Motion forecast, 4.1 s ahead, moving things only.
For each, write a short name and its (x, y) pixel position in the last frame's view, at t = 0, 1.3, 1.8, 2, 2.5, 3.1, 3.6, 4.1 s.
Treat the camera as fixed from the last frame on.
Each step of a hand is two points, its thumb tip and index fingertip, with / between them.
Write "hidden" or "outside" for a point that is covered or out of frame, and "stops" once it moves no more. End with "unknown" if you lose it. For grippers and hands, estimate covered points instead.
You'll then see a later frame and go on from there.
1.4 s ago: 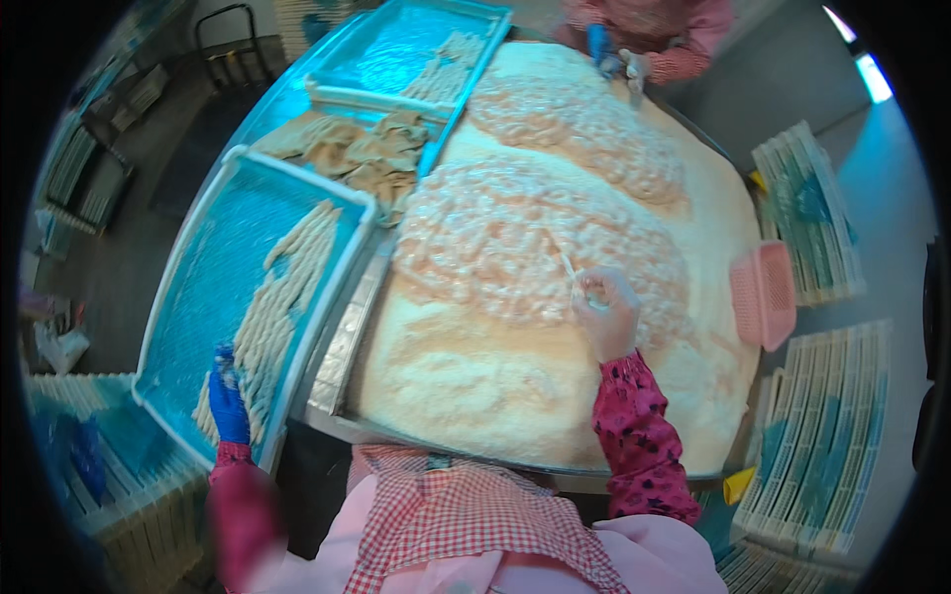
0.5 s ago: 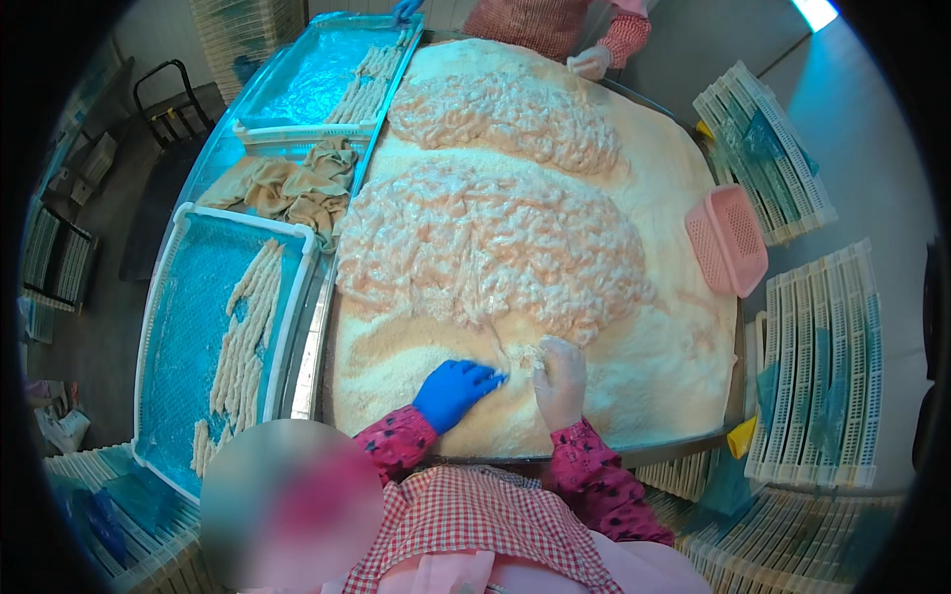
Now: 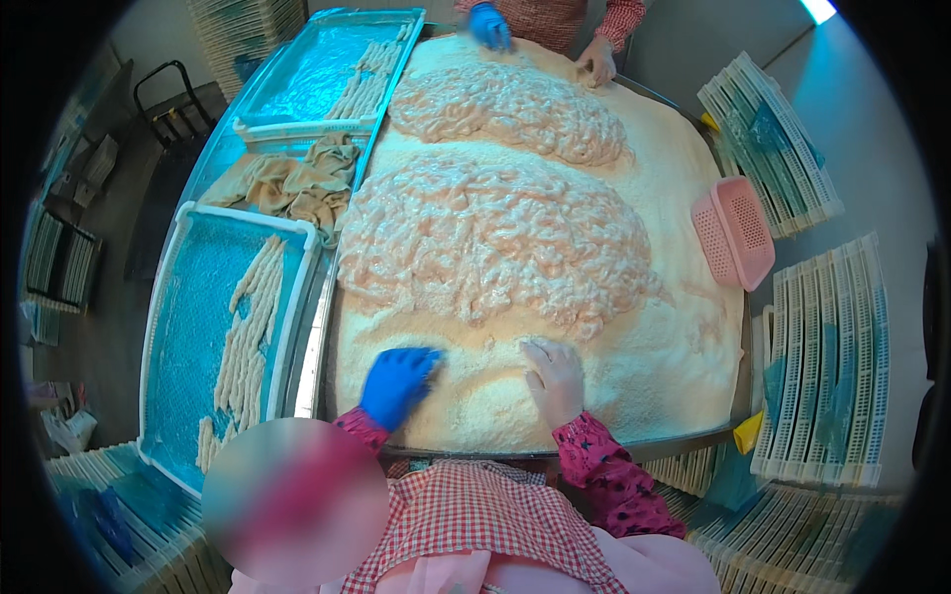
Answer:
pale meat strip: (478, 361) (219, 358) hidden hidden hidden hidden hidden hidden
pale meat strip: hidden (473, 321) (458, 367) (488, 370) (441, 350) hidden hidden hidden
left hand: (434, 381)/(446, 353) (201, 351)/(211, 342) (350, 362)/(341, 330) (471, 385)/(466, 346) (428, 339)/(446, 327) (466, 338)/(496, 314) (443, 335)/(487, 328) (459, 332)/(494, 335)
right hand: (525, 377)/(526, 345) (478, 329)/(470, 310) (527, 369)/(528, 350) (521, 384)/(520, 361) (508, 379)/(507, 355) (437, 399)/(415, 368) (466, 348)/(486, 302) (512, 369)/(532, 322)

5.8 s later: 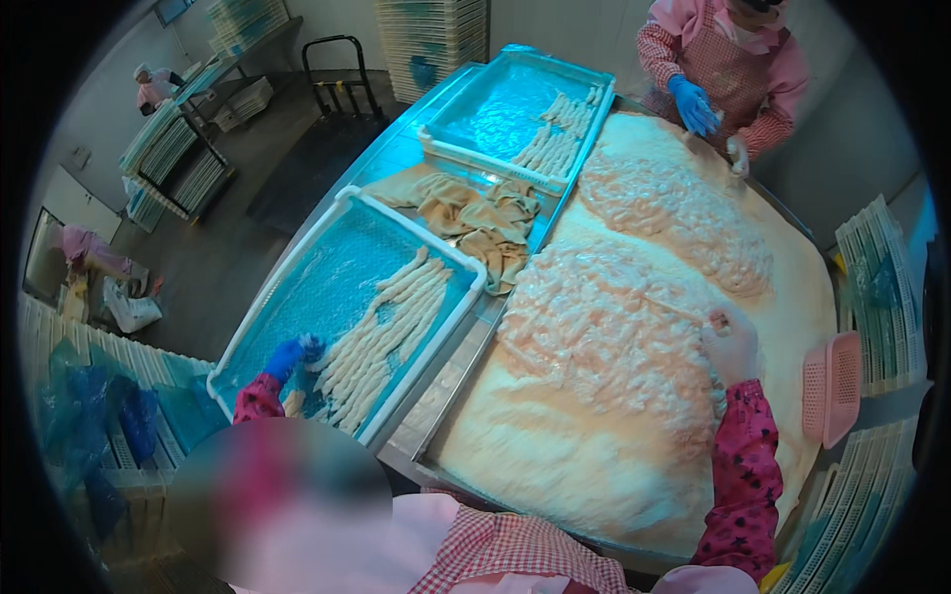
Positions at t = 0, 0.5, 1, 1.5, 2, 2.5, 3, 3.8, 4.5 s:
pale meat strip: (710, 319) (600, 428) (609, 454) (621, 454) (430, 386) (281, 310) (349, 326) hidden hidden
pale meat strip: hidden hidden hidden hidden hidden hidden (668, 313) (605, 441) (590, 437)
left hand: (310, 339)/(316, 335) (350, 384)/(348, 366) (559, 462)/(591, 439) (563, 456)/(586, 435) (582, 428)/(600, 415) (307, 313)/(321, 307) (347, 323)/(344, 307) (583, 471)/(594, 432) (548, 443)/(568, 421)
right hand: (707, 332)/(715, 320) (640, 466)/(641, 458) (612, 482)/(633, 454) (644, 486)/(660, 468) (580, 446)/(606, 397) (647, 326)/(656, 312) (654, 319)/(661, 309) (606, 454)/(629, 437) (617, 469)/(629, 447)

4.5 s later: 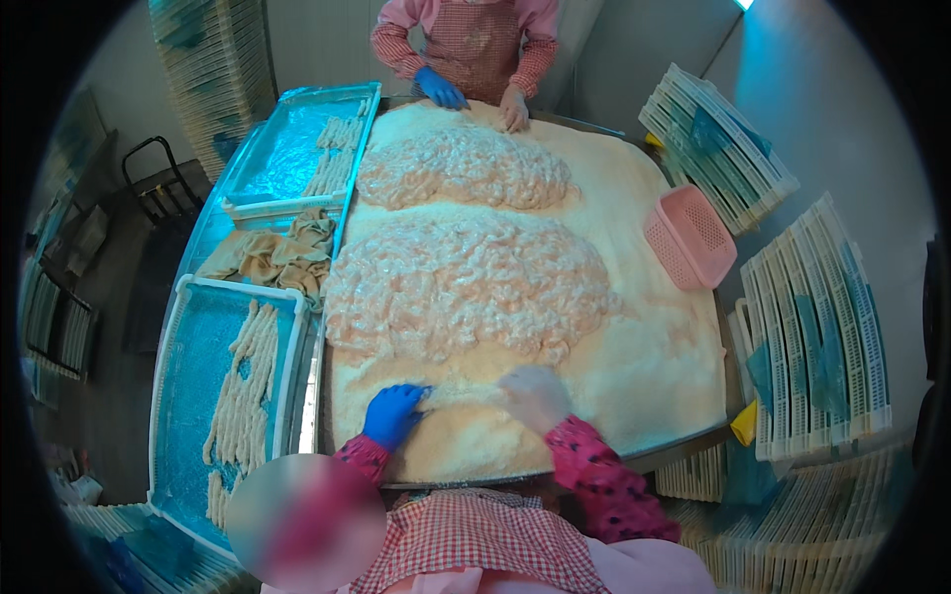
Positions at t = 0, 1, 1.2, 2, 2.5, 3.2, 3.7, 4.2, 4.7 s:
pale meat strip: (464, 394) hidden hidden (223, 390) (229, 397) hidden hidden hidden hidden
pale meat strip: hidden hidden hidden hidden (552, 278) (527, 375) (428, 386) (370, 404) (316, 418)
left hand: (428, 416)/(432, 388) (436, 404)/(443, 386) (419, 396)/(433, 381) (198, 396)/(205, 390) (209, 446)/(204, 427) (483, 423)/(490, 394) (428, 405)/(426, 380) (442, 397)/(462, 383) (286, 412)/(307, 405)
right hand: (500, 407)/(499, 383) (424, 407)/(422, 365) (428, 400)/(425, 355) (516, 303)/(514, 283) (534, 289)/(536, 276) (533, 374)/(537, 361) (543, 351)/(553, 336) (454, 403)/(464, 358) (556, 356)/(562, 331)

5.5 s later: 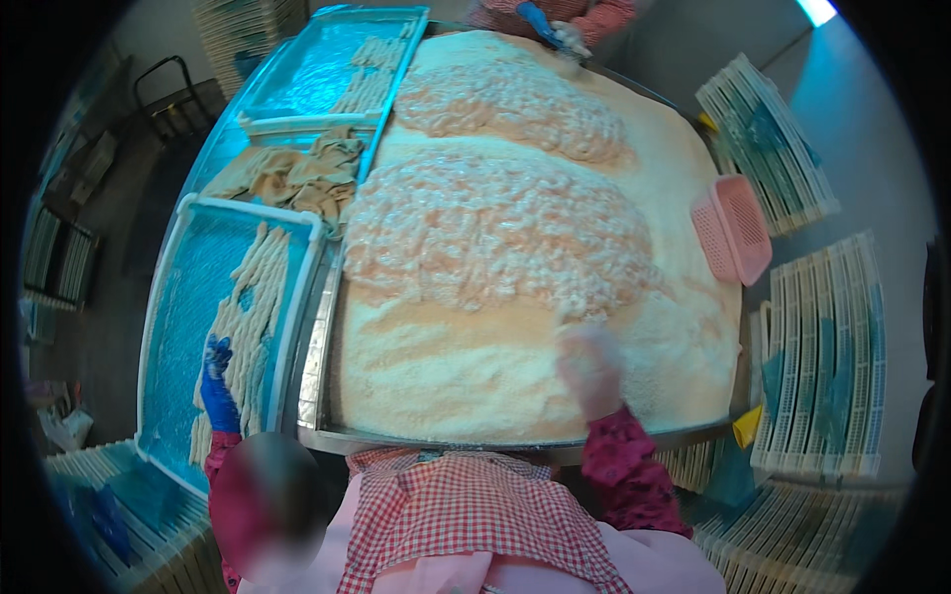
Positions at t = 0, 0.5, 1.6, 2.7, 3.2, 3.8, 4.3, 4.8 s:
pale meat strip: (572, 330) (545, 362) hidden (213, 327) (212, 335) hidden hidden hidden
pale meat strip: hidden hidden hidden hidden (579, 304) (548, 328) (549, 318) (435, 332)
left hand: (211, 364)/(215, 344) (526, 386)/(526, 347) (453, 366)/(476, 347) (191, 334)/(199, 325) (191, 390)/(186, 371) (238, 372)/(222, 349) (513, 397)/(518, 365) (417, 353)/(430, 328)
right hand: (562, 357)/(564, 343) (553, 371)/(564, 344) (464, 369)/(475, 319) (569, 307)/(579, 296) (569, 306)/(577, 298) (551, 348)/(554, 338) (560, 324)/(562, 311) (576, 311)/(581, 300)

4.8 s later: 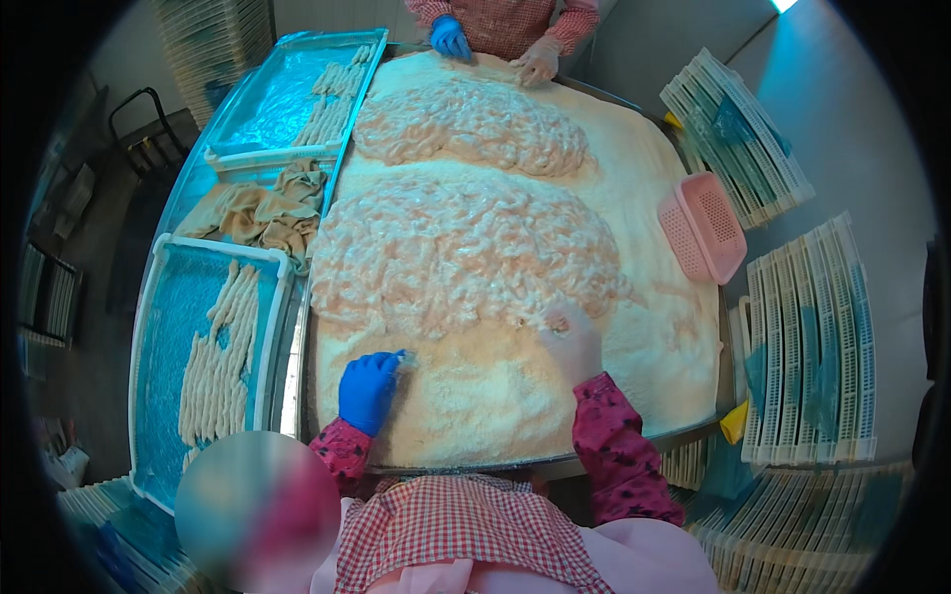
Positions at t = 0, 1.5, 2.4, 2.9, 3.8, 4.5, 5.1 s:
pale meat strip: (407, 358) (452, 374) (433, 382) (450, 378) (432, 382) (251, 387) (141, 380)
left hand: (391, 379)/(402, 355) (438, 396)/(438, 371) (386, 395)/(389, 383) (414, 401)/(421, 372) (426, 375)/(437, 359) (433, 402)/(444, 382) (148, 379)/(163, 362)
right hand: (545, 328)/(548, 316) (465, 391)/(472, 375) (487, 379)/(486, 369) (497, 386)/(501, 362) (490, 380)/(502, 355) (421, 413)/(420, 357) (478, 366)/(481, 356)

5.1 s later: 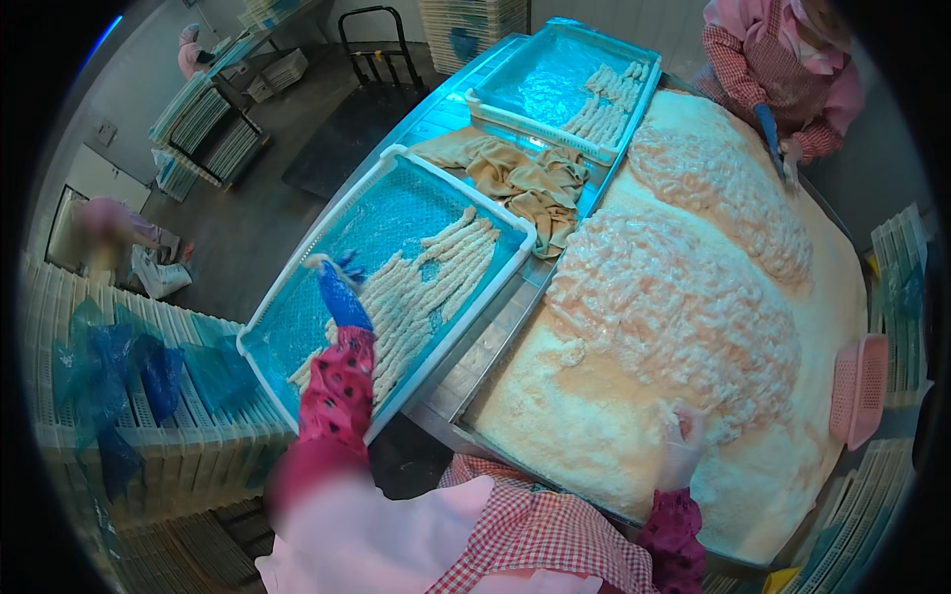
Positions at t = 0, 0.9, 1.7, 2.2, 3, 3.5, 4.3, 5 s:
pale meat strip: (325, 263) (382, 275) hidden hidden hidden hidden hidden hidden
pale meat strip: (684, 423) (632, 422) (580, 402) (549, 390) (328, 322) hidden hidden hidden
pale meat strip: hidden hidden hidden hidden (727, 415) (747, 428) (612, 351) (587, 384)
left hand: (328, 264)/(349, 257) (474, 372)/(475, 341) (610, 421)/(624, 404) (528, 367)/(552, 361) (307, 320)/(318, 313) (289, 361)/(289, 344) (615, 363)/(617, 336) (582, 394)/(589, 375)
right hand: (656, 421)/(663, 414) (647, 454)/(663, 423) (620, 424)/(640, 390) (708, 412)/(724, 403) (716, 413)/(725, 407) (722, 423)/(729, 414) (600, 423)/(617, 394) (670, 436)/(674, 413)

